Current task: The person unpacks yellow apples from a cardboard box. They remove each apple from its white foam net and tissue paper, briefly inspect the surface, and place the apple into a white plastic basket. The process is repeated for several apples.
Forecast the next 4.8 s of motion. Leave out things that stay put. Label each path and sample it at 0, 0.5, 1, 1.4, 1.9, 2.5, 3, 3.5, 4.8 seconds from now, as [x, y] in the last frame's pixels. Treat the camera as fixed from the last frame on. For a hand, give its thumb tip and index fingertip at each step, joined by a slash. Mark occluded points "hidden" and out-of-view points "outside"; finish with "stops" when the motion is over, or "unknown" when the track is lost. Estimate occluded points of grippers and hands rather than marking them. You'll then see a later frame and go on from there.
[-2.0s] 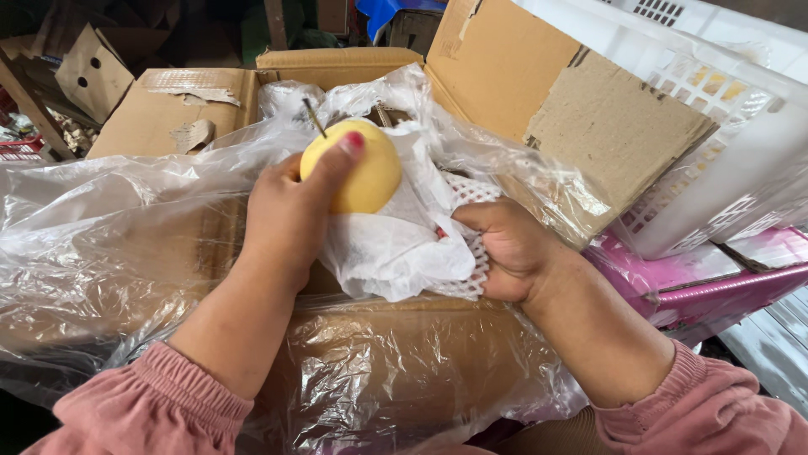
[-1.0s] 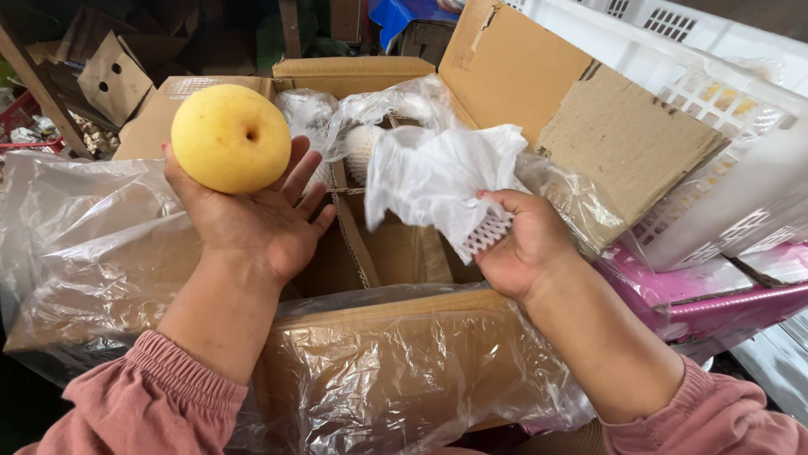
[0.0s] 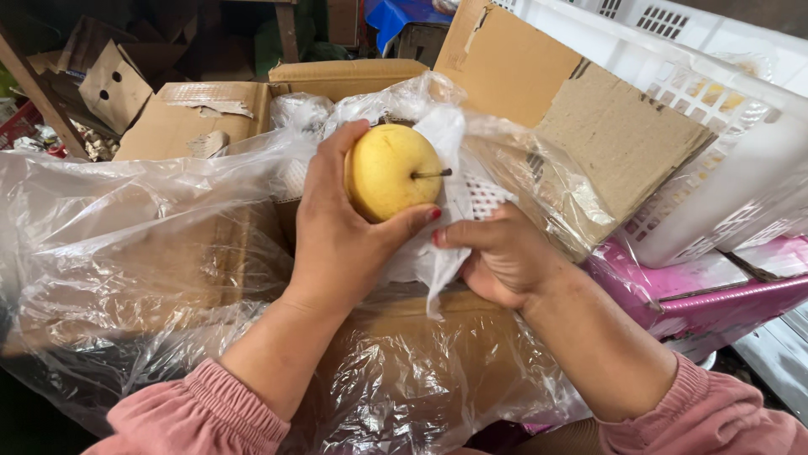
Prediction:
yellow apple: [394, 173] [449, 184] [490, 206] [474, 223] [463, 211] [450, 198] [427, 200] [405, 164] [440, 180]
white tissue paper: [439, 227] [447, 245] [407, 272] [395, 287] [479, 232] hidden hidden hidden hidden
white foam net: [486, 202] hidden hidden hidden [447, 186] [450, 209] [423, 204] [393, 164] [429, 180]
left hand: [429, 214]/[360, 120] [393, 215]/[379, 126] [392, 177]/[397, 169] [391, 163]/[380, 153] [492, 246]/[488, 201] [414, 171]/[402, 158] [387, 159]/[423, 171] [419, 213]/[374, 103] [371, 153]/[359, 171]
right hand: [440, 231]/[423, 195] [486, 170]/[431, 161] [570, 178]/[464, 178] [549, 198]/[451, 194] [465, 193]/[440, 166] [454, 204]/[438, 174] [425, 217]/[445, 135] [479, 165]/[414, 165] [504, 151]/[424, 171]

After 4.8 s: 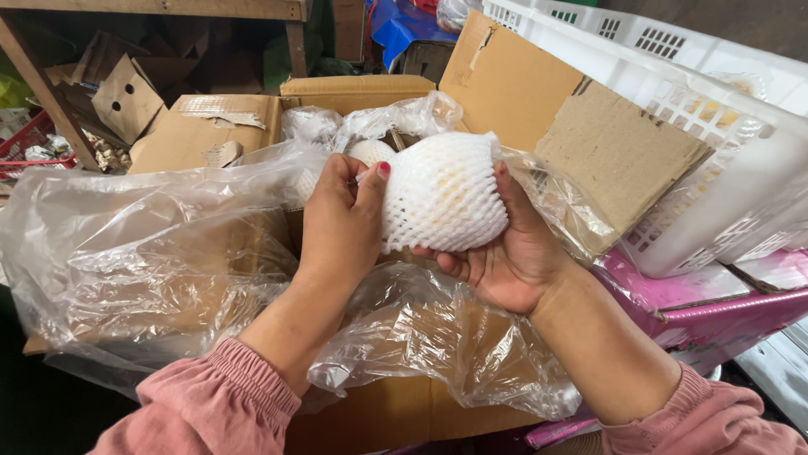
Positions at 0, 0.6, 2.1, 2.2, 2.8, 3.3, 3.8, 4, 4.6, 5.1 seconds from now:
white foam net: [442, 193] [439, 205] hidden hidden outside outside hidden hidden hidden hidden
yellow apple: hidden hidden hidden hidden hidden hidden [381, 160] [446, 197] [454, 209] [455, 206]
white tissue paper: hidden hidden hidden hidden hidden hidden hidden [424, 135] [418, 191] [412, 185]
white foam net: [315, 188] [315, 188] [315, 188] hidden hidden hidden [381, 160] [446, 197] [453, 211] [455, 210]
left hand: [381, 167]/[369, 184] [452, 248]/[392, 139] [394, 235]/[387, 219] [376, 206]/[377, 203] [331, 196]/[324, 163] [344, 180]/[331, 157] [399, 204]/[347, 110] [447, 255]/[445, 149] [403, 198]/[421, 202] [386, 188]/[404, 198]

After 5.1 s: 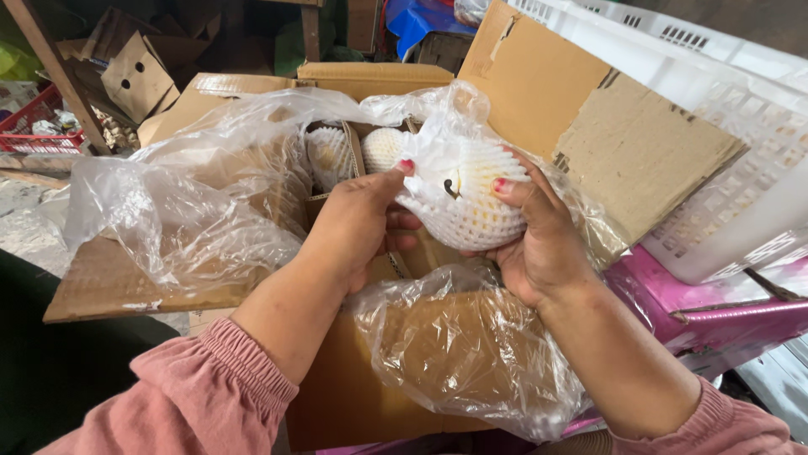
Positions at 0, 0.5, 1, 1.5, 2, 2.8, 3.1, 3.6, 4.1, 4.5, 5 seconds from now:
yellow apple: [472, 195] [450, 198] [431, 192] [466, 198] [485, 167] [491, 174] [455, 171] [470, 209] [512, 174] [516, 166] [481, 182]
white tissue paper: [429, 171] [408, 156] [401, 176] [450, 171] [519, 176] [557, 159] [483, 96] [517, 146] [450, 141] [461, 155] [467, 155]
white foam net: [472, 198] [453, 203] [430, 206] [451, 202] [467, 165] [495, 249] [486, 237] [478, 254] [503, 247] [499, 229] [488, 240]
left hand: [401, 173]/[419, 185] [371, 153]/[389, 165] [358, 150]/[382, 151] [451, 57]/[455, 111] [465, 85]/[492, 79] [503, 211]/[478, 135] [480, 170]/[432, 122] [444, 155]/[441, 182] [394, 151]/[403, 175] [445, 150]/[413, 99] [449, 213]/[432, 207]
right hand: [507, 187]/[490, 146] [481, 188]/[449, 158] [472, 186]/[459, 165] [514, 178]/[446, 179] [528, 174]/[468, 165] [579, 148]/[479, 158] [543, 163]/[463, 176] [496, 172]/[447, 183] [567, 148]/[474, 155] [561, 150]/[489, 152] [525, 154]/[467, 162]

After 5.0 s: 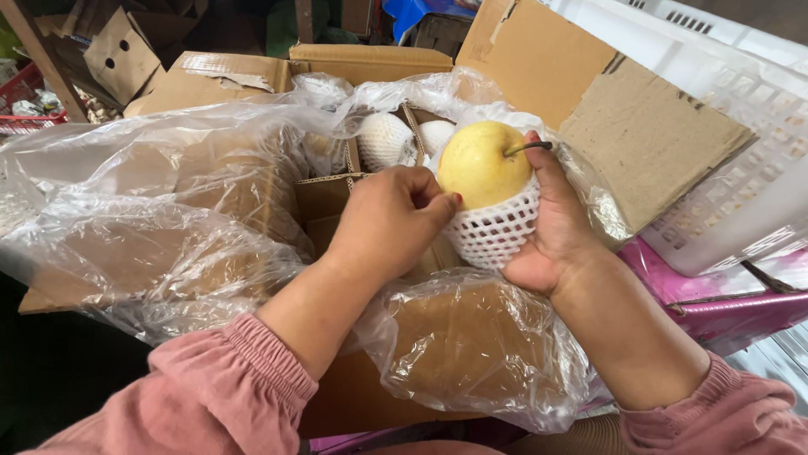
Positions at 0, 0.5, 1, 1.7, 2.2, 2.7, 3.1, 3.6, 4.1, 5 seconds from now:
yellow apple: [486, 168] [464, 183] [403, 142] [367, 128] [454, 173] [459, 170] [480, 172] [476, 171] [438, 141] [473, 173]
white tissue paper: [472, 140] [478, 140] [484, 140] [498, 145] [499, 130] [488, 119] [497, 113] [499, 109] [506, 142] [501, 118]
left hand: [453, 200]/[435, 193] [483, 231]/[457, 128] [384, 115]/[394, 124] [297, 105]/[392, 126] [470, 211]/[438, 119] [442, 217]/[493, 139] [467, 224]/[504, 137] [484, 223]/[443, 117] [397, 129]/[434, 155] [479, 223]/[448, 120]
right hand: [533, 140]/[472, 148] [507, 151]/[455, 166] [522, 155]/[470, 162] [556, 150]/[504, 142] [539, 153]/[496, 142] [504, 162]/[460, 154] [531, 148]/[463, 146] [535, 153]/[476, 146] [526, 151]/[474, 152] [501, 173]/[456, 162]

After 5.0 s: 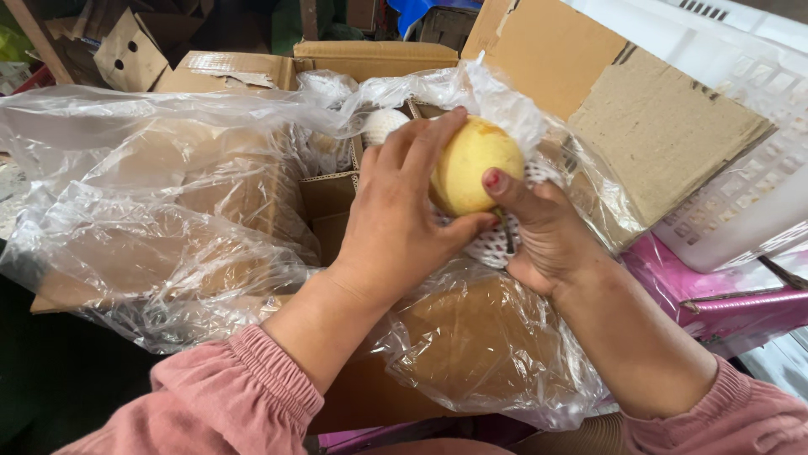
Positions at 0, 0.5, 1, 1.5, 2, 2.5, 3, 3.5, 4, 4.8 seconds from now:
yellow apple: [476, 168] [551, 145] [552, 145] [538, 197] [557, 187] [577, 176] [594, 208] [575, 221] [574, 219] [540, 215]
white tissue paper: [505, 111] [466, 110] [483, 115] [456, 228] [537, 132] [514, 151] [551, 112] [536, 108] [531, 113] [499, 136]
white foam net: [502, 238] [511, 231] [528, 238] [538, 282] [509, 246] [533, 274] hidden hidden hidden [543, 301]
left hand: [482, 220]/[450, 113] [446, 159]/[406, 108] [444, 190]/[478, 176] [413, 145]/[445, 157] [548, 158]/[542, 142] [513, 142]/[466, 48] [570, 285]/[562, 190] [570, 292]/[546, 212] [569, 291]/[506, 200] [524, 270]/[463, 205]
right hand: [504, 168]/[458, 157] [643, 133]/[525, 119] [637, 131]/[528, 121] [635, 169]/[510, 152] [534, 178]/[494, 179] [623, 145]/[528, 125] [583, 181]/[516, 153] [566, 191]/[515, 164] [596, 194]/[531, 160] [611, 159]/[516, 164]

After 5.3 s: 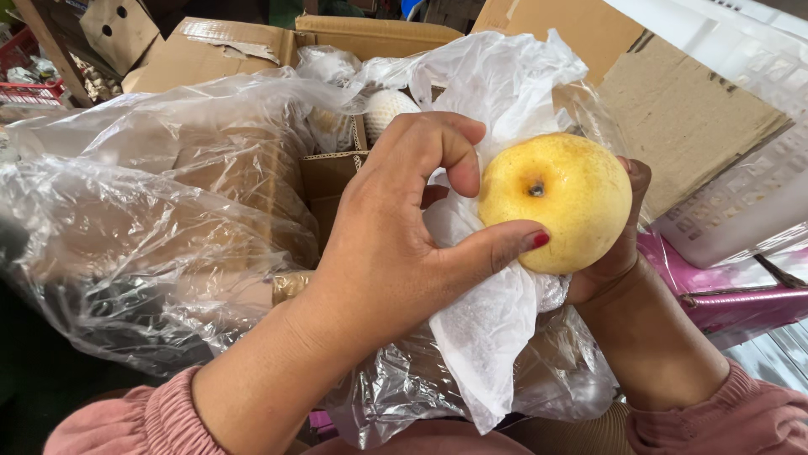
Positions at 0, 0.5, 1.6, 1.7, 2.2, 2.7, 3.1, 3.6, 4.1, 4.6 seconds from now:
yellow apple: [555, 202] [515, 167] [517, 162] [520, 164] [508, 193] [519, 175] [553, 190] [581, 184] [531, 72] [464, 96]
white tissue paper: [492, 215] [441, 144] [434, 115] [438, 117] [531, 150] [521, 160] [552, 197] [581, 191] hidden hidden
white foam net: [550, 292] [510, 249] [507, 244] [509, 248] [498, 246] [504, 257] [439, 172] [456, 181] [530, 45] [456, 95]
left hand: [530, 240]/[455, 187] [438, 144]/[380, 91] [346, 69]/[375, 79] [380, 64]/[424, 82] [575, 158]/[536, 140] [589, 175]/[539, 32] [470, 100]/[526, 139] [478, 100]/[507, 128] [556, 107]/[550, 62] [416, 40]/[473, 55]
right hand: [629, 149]/[530, 154] [598, 143]/[496, 135] [601, 142]/[497, 127] [601, 140]/[498, 129] [557, 151]/[484, 158] [568, 137]/[472, 144] [672, 158]/[521, 124] [702, 154]/[548, 103] [537, 65]/[551, 2] [467, 172]/outside

